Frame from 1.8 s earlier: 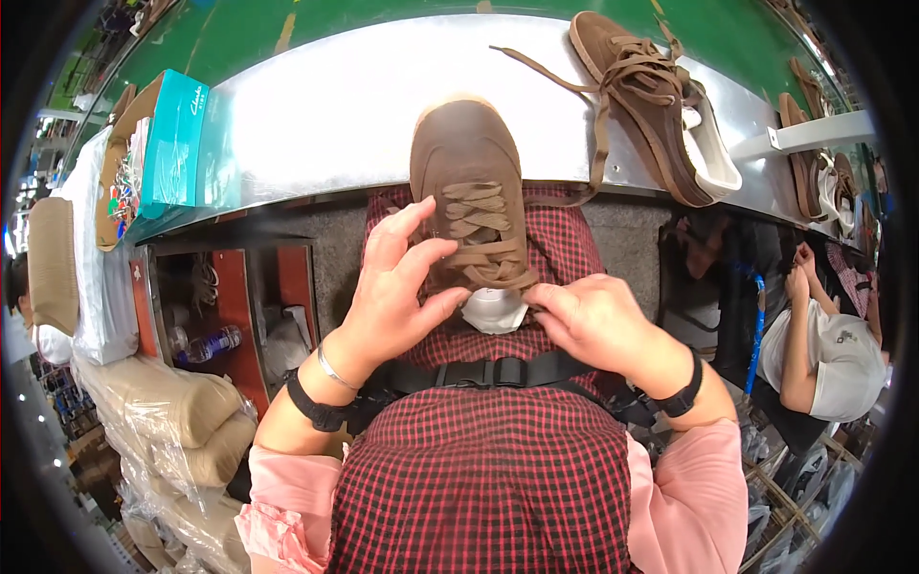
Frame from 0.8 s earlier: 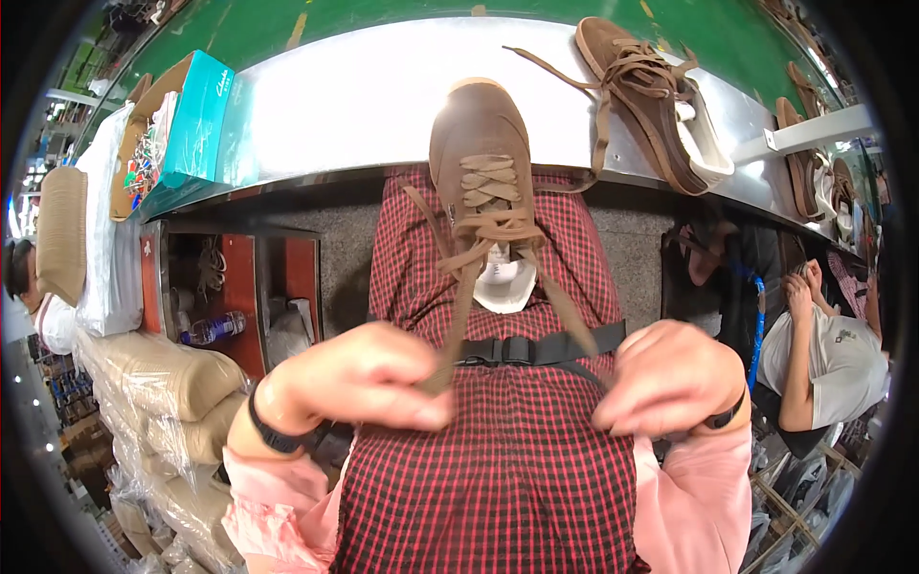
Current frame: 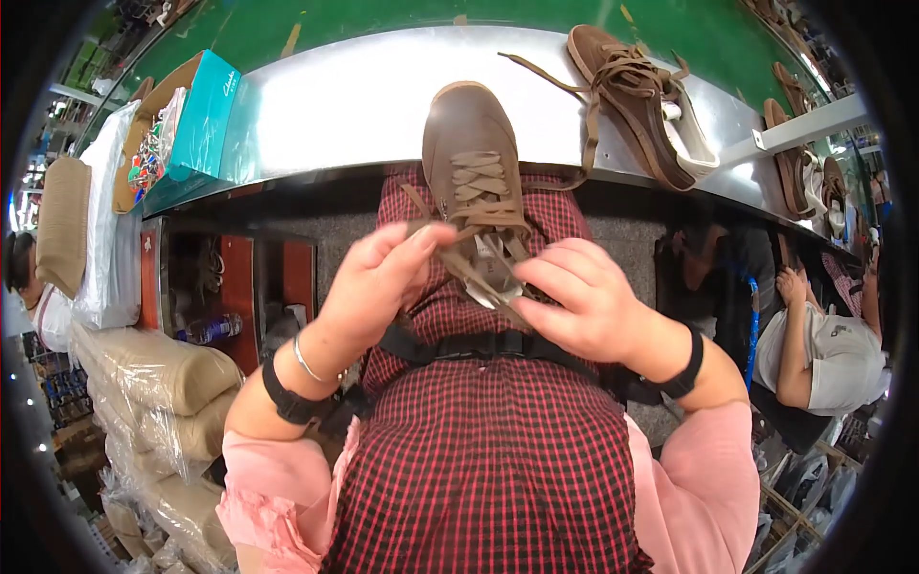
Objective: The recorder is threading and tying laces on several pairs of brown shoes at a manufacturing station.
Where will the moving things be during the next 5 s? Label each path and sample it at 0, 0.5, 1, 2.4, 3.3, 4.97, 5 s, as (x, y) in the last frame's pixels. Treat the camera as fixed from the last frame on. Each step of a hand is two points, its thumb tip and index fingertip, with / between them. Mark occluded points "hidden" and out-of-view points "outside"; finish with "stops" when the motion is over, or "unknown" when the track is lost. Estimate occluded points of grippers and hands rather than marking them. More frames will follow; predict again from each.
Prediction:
left hand: (441, 239)/(466, 254) (490, 337)/(491, 326) (489, 327)/(496, 314) (500, 308)/(492, 286) (443, 250)/(441, 219) (422, 264)/(424, 215) (441, 274)/(449, 230)
right hand: (520, 325)/(516, 311) (518, 244)/(520, 235) (486, 252)/(486, 241) (509, 270)/(496, 254) (505, 233)/(516, 211) (527, 250)/(528, 215) (514, 253)/(512, 222)

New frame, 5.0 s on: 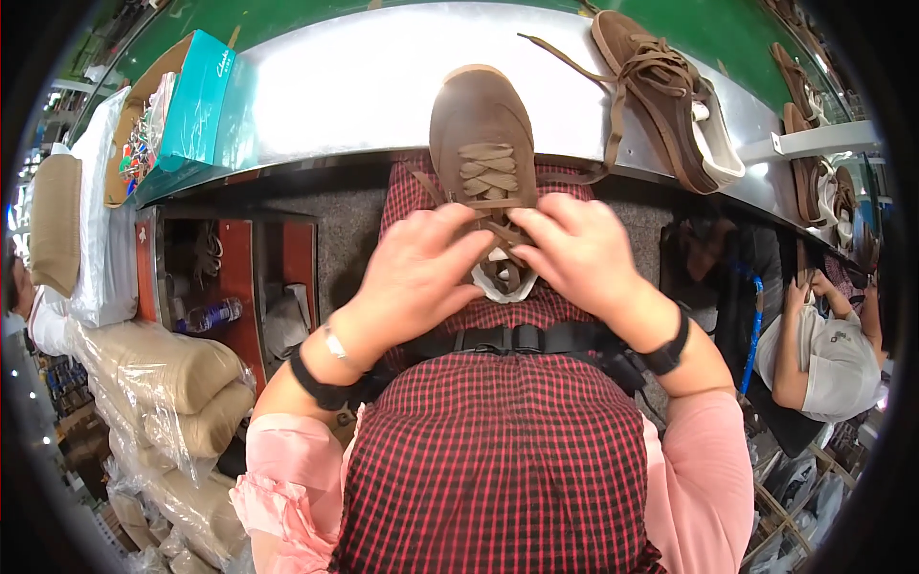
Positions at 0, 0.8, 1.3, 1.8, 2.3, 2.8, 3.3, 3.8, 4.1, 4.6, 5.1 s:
brown lace-up sneaker: (485, 175) (487, 176) (490, 177) (508, 181) (487, 174) (486, 176) (489, 173) (480, 152) (430, 62) (439, 80) (435, 75)
left hand: (456, 266)/(466, 222) (381, 250)/(366, 258) (316, 228)/(305, 249) (547, 322)/(562, 313) (405, 240)/(452, 242) (498, 345)/(501, 333) (513, 299)/(513, 288) (527, 257)/(524, 231) (490, 122)/(459, 113) (420, 141)/(417, 121) (434, 139)/(435, 128)
right hand: (534, 248)/(534, 217) (613, 218)/(621, 229) (655, 236)/(658, 253) (498, 490)/(476, 478) (508, 342)/(504, 322) (531, 257)/(532, 245) (512, 258)/(509, 250) (509, 252)/(495, 235) (498, 132)/(493, 105) (475, 74)/(486, 47) (467, 109)/(477, 69)

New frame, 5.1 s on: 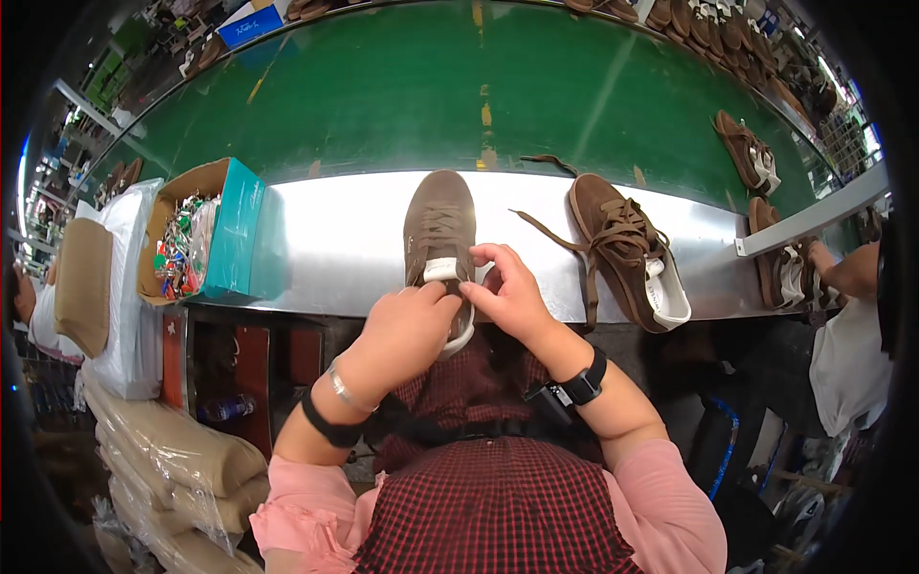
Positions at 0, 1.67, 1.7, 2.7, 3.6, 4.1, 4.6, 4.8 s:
brown lace-up sneaker: (439, 250) (361, 224) stops
brown lace-up sneaker: (627, 251) (618, 249) (617, 249) (496, 338) (508, 340) (497, 328) (501, 336) (503, 324)
left hand: (440, 320)/(441, 309) (361, 216)/(369, 189) (391, 221)/(399, 193) (453, 418)/(463, 413) (431, 414)/(431, 408) (438, 465)/(439, 453) (459, 441)/(455, 429) (482, 401)/(479, 385)
right hand: (465, 290)/(473, 251) (640, 319)/(641, 302) (631, 322)/(629, 308) (517, 435)/(500, 427) (575, 404)/(568, 389) (654, 339)/(641, 337) (572, 378)/(574, 363) (532, 362)/(533, 356)

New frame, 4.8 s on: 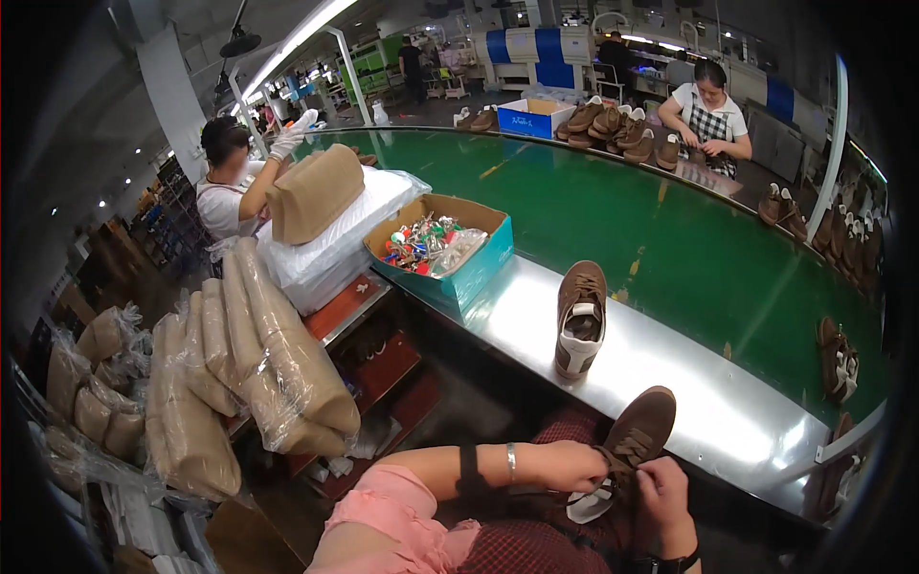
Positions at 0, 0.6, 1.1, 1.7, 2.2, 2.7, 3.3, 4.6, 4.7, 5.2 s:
left hand: (586, 489)/(589, 478) (594, 495)/(598, 488) (667, 412)/(676, 395) (667, 417)/(675, 399) (659, 412)/(667, 395) (649, 405)/(656, 390) stops
right hand: (638, 477)/(642, 472) (622, 477)/(627, 472) (631, 472)/(638, 472) (622, 483)/(637, 480) (616, 477)/(629, 473) (613, 470)/(619, 473) (597, 493)/(607, 490) (633, 487)/(644, 481) (629, 491)/(637, 484) (640, 494)/(648, 488)

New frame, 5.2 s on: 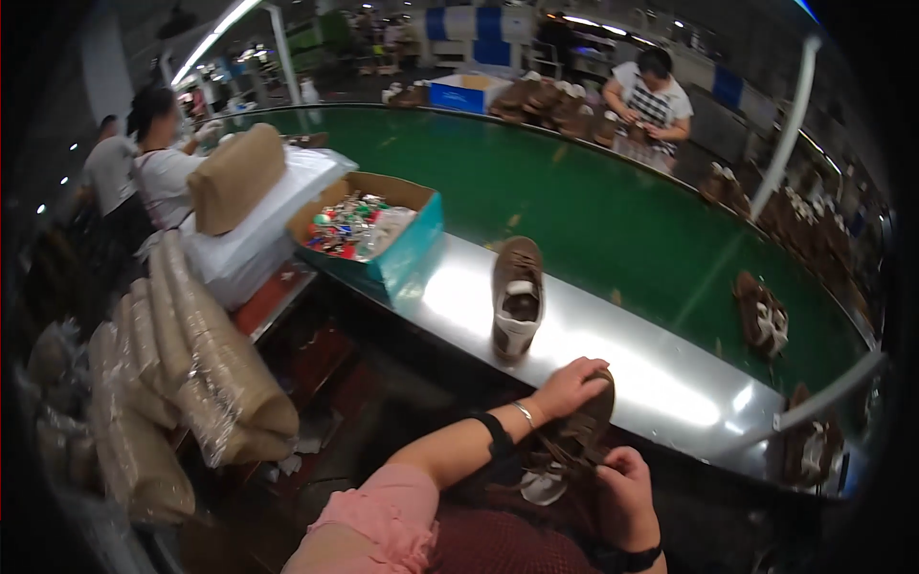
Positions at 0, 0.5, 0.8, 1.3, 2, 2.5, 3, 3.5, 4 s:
left hand: (600, 384)/(603, 367) (605, 382)/(608, 364) (602, 382)/(607, 363) (602, 382)/(605, 363) (509, 504)/(517, 492) (537, 387)/(543, 376) (612, 387)/(615, 366) (611, 386)/(614, 363) (530, 470)/(515, 456)
right hand: (598, 469)/(605, 462) (616, 440)/(622, 436) (656, 414)/(644, 415) (671, 474)/(666, 475) (592, 434)/(589, 427) (560, 441)/(564, 440) (565, 446)/(571, 450) (733, 481)/(733, 484) (565, 453)/(581, 417)

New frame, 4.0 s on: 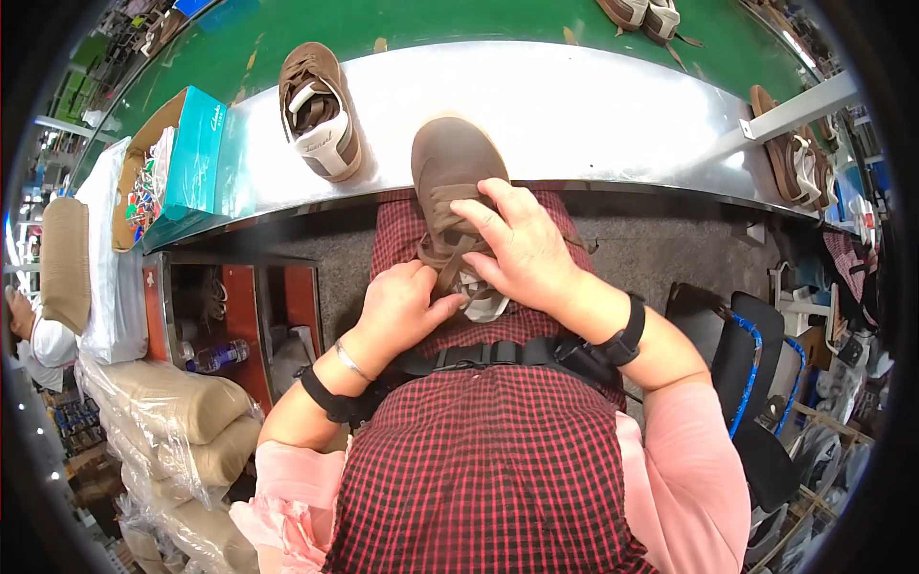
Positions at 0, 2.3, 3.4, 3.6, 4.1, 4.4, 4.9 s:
left hand: (454, 294)/(427, 287) (343, 248)/(326, 226) (479, 173)/(483, 137) (455, 203)/(446, 171) (398, 271)/(394, 256) (411, 392)/(403, 377) (342, 314)/(343, 302)
right hand: (480, 253)/(465, 201) (513, 223)/(515, 207) (635, 293)/(636, 287) (635, 302)/(634, 295) (487, 256)/(478, 244) (489, 316)/(470, 283) (520, 272)/(517, 263)

